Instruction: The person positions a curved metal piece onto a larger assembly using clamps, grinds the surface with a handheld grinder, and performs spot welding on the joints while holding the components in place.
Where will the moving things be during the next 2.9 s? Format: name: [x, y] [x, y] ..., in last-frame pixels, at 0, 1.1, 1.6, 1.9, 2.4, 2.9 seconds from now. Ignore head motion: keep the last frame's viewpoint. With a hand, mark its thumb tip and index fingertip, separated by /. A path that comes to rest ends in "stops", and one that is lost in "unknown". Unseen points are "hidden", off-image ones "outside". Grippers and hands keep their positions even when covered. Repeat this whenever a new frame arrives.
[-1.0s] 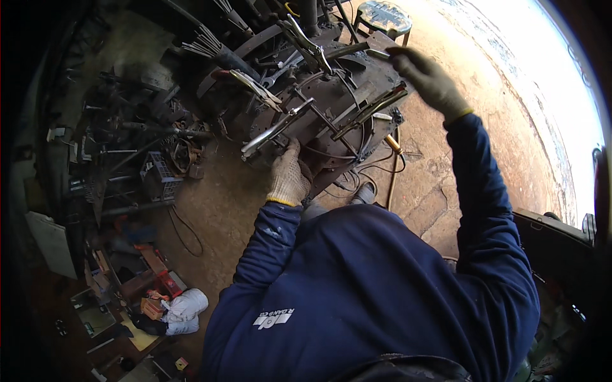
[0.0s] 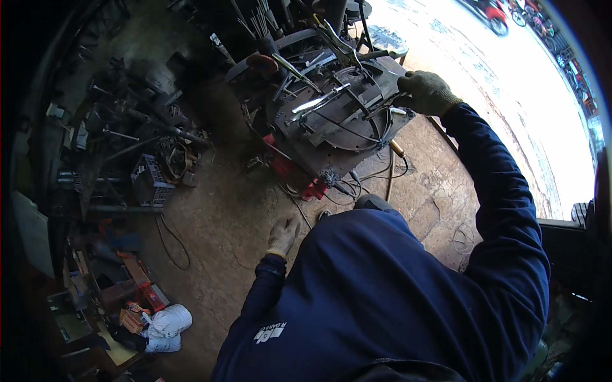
dark steel locking pliers: [382, 105] [382, 103] [398, 115] [407, 123] [304, 199] [313, 209]
left hand: [293, 219]/[295, 224] [345, 259]/[345, 264] [334, 230]/[329, 233] [357, 197]/[353, 189] [303, 182]/[305, 173] [313, 194]/[306, 185]
right hand: [398, 103]/[407, 91] [392, 107]/[395, 97] [414, 111]/[423, 106] [428, 120]/[433, 117] [355, 166]/[338, 143] [298, 124]/[287, 114]

